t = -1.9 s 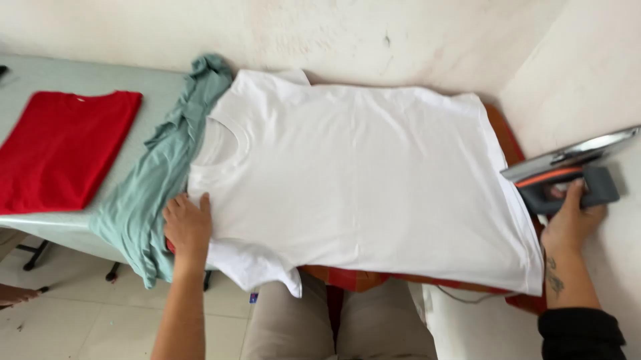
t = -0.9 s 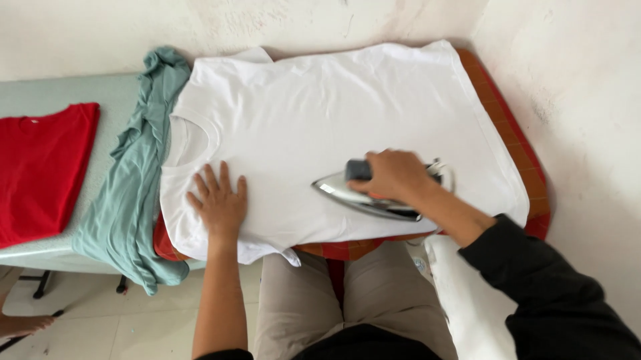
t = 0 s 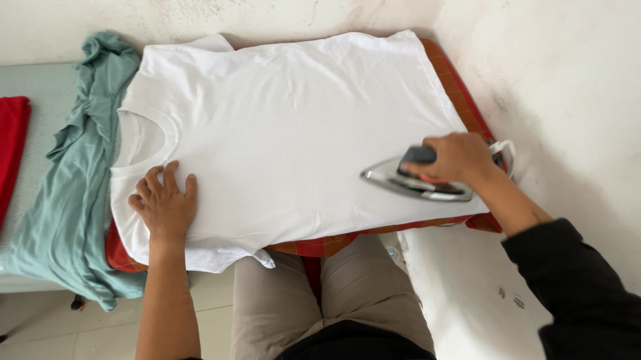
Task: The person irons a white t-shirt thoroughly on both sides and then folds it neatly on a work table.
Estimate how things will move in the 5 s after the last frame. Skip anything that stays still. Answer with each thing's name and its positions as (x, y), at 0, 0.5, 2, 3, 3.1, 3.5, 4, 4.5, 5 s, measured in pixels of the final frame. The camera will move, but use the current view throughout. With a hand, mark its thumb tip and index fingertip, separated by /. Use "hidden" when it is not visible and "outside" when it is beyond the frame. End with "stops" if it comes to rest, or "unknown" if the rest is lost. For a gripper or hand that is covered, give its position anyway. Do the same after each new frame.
grey and orange clothes iron: (429, 178) (375, 177) (211, 159) (188, 190) (189, 193) (275, 186) (426, 146) (431, 154) (369, 144)
left hand: (189, 177)/(175, 167) (138, 177)/(111, 169) (121, 194)/(107, 187) (136, 251)/(121, 250) (131, 249)/(107, 246) (170, 179)/(147, 170) stops
right hand: (406, 172)/(430, 156) (358, 184)/(376, 163) (171, 160)/(199, 143) (131, 187)/(169, 178) (133, 192)/(168, 179) (235, 175)/(264, 166) (398, 122)/(426, 125) (403, 134)/(439, 143) (341, 135)/(366, 125)

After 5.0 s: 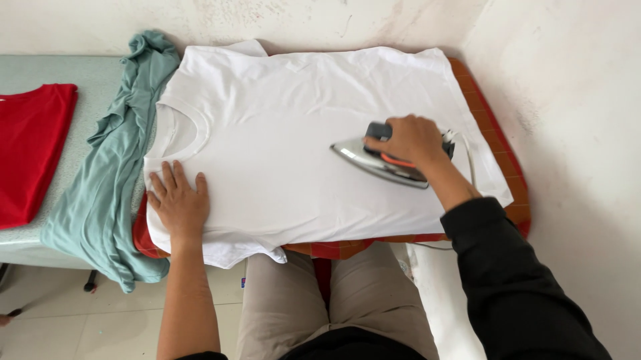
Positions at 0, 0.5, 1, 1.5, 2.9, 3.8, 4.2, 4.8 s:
grey and orange clothes iron: (391, 158) (381, 134) (332, 104) (285, 113) (316, 109) (452, 169) (453, 159) (459, 102)
right hand: (364, 146)/(389, 139) (354, 125)/(380, 120) (305, 90)/(330, 88) (256, 104)/(282, 100) (291, 82)/(313, 81) (429, 143)/(460, 145) (429, 136)/(461, 143) (447, 70)/(469, 83)

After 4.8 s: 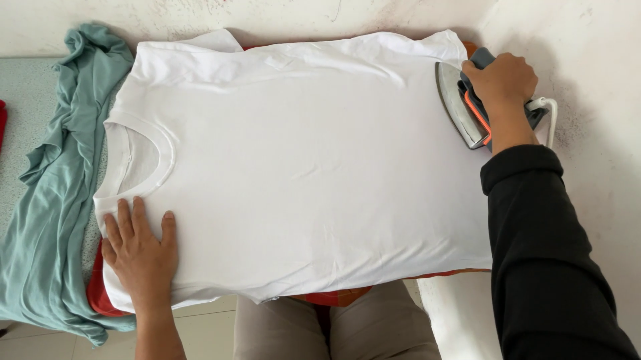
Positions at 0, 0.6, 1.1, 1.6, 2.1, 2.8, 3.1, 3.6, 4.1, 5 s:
grey and orange clothes iron: (478, 104) (449, 108) (433, 74) (430, 136) (381, 201) (305, 251) (363, 261) (508, 216) (450, 265) (358, 211)
right hand: (465, 64)/(492, 81) (426, 78)/(458, 92) (414, 37)/(442, 55) (402, 113)/(438, 122) (357, 203)/(380, 178) (274, 270)/(293, 231) (331, 270)/(355, 236) (481, 187)/(519, 199) (427, 269)/(465, 253) (327, 208)/(352, 183)

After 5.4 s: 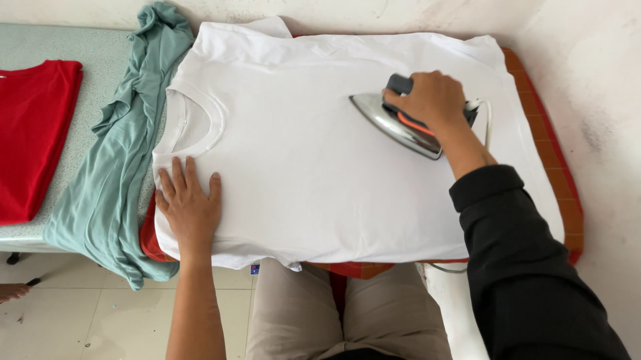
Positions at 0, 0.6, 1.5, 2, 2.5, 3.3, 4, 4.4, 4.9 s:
grey and orange clothes iron: (411, 120) (412, 72) (373, 60) (361, 71) (338, 69) (296, 70) (261, 75) (249, 78) (257, 98)
right hand: (385, 96)/(412, 95) (394, 38)/(419, 50) (349, 31)/(381, 38) (336, 56)/(363, 56) (311, 49)/(344, 53) (263, 42)/(294, 46) (224, 55)/(256, 52) (209, 54)/(243, 55) (221, 75)/(249, 73)

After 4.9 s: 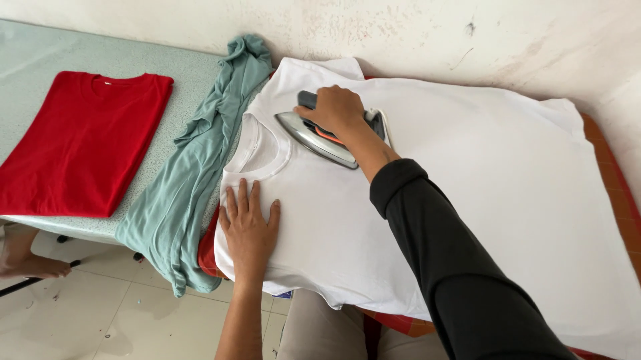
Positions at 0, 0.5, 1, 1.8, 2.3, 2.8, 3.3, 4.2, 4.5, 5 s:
grey and orange clothes iron: (327, 133) (360, 162) (356, 159) (348, 180) (360, 195) (350, 178) (298, 206) (529, 276) (608, 270) (446, 277)
left hand: (277, 202)/(257, 185) (275, 204)/(256, 186) (268, 209)/(249, 189) (256, 211)/(240, 195) (237, 187)/(219, 192) (221, 182)/(215, 188) (225, 213)/(206, 214) (312, 205)/(292, 183) stops
right hand: (300, 109)/(323, 110) (329, 145)/(356, 140) (325, 139)/(353, 134) (316, 165)/(344, 155) (327, 182)/(358, 169) (321, 163)/(346, 155) (259, 198)/(287, 180) (505, 239)/(532, 248) (587, 233)/(615, 247) (419, 277)/(439, 254)

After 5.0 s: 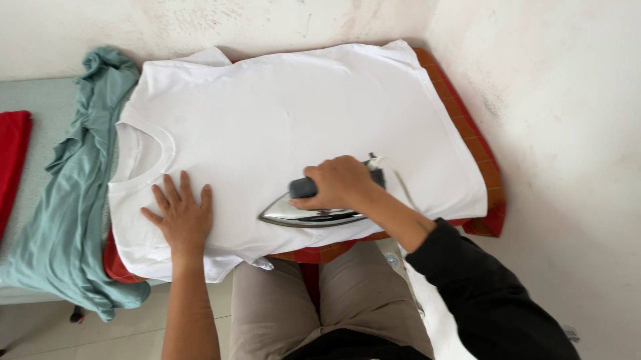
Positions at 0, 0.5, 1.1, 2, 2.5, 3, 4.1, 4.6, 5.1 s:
grey and orange clothes iron: (320, 203) (259, 154) (318, 101) (423, 100) (420, 178) (372, 148) (449, 193) (382, 190) (300, 189)
right hand: (295, 208)/(314, 188) (224, 137)/(249, 134) (297, 73)/(314, 71) (414, 65)/(436, 73) (400, 169)/(423, 164) (346, 135)/(368, 128) (427, 178)/(455, 175) (361, 192)/(377, 173) (267, 181)/(298, 169)

